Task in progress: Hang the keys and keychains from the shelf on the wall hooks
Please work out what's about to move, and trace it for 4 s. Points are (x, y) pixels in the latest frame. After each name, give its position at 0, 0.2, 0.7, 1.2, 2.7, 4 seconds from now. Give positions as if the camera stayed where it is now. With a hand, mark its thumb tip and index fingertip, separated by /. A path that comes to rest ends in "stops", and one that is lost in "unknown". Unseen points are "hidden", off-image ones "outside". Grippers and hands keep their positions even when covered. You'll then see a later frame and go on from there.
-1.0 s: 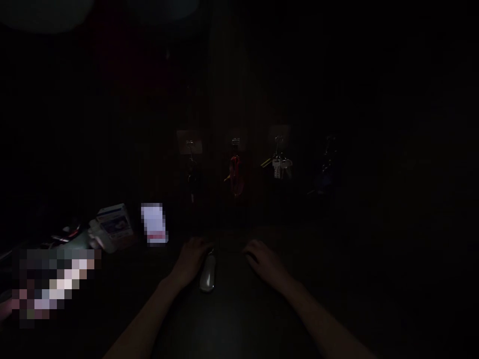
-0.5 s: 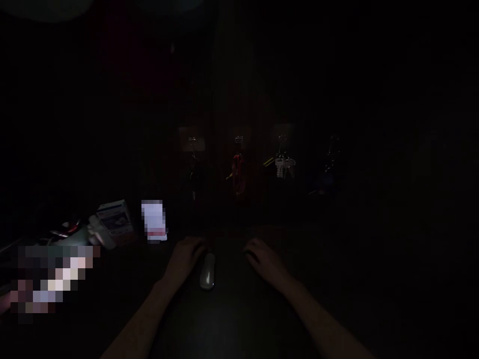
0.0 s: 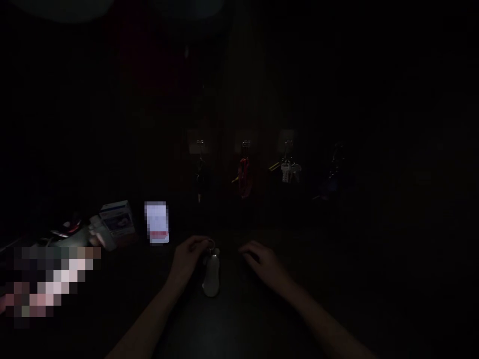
keychain with silver-gray oval fob: (212, 272) (211, 273) (209, 274) (209, 249) (204, 179) (205, 181)
left hand: (208, 240)/(210, 240) (208, 242)/(210, 241) (200, 237)/(205, 235) (200, 236)/(205, 235) (197, 159)/(198, 163) (198, 217)/(197, 212)
right hand: (245, 255)/(237, 254) (230, 248)/(222, 246) (209, 244)/(207, 241) (209, 227)/(209, 226) (204, 160)/(204, 161) (211, 222)/(207, 214)

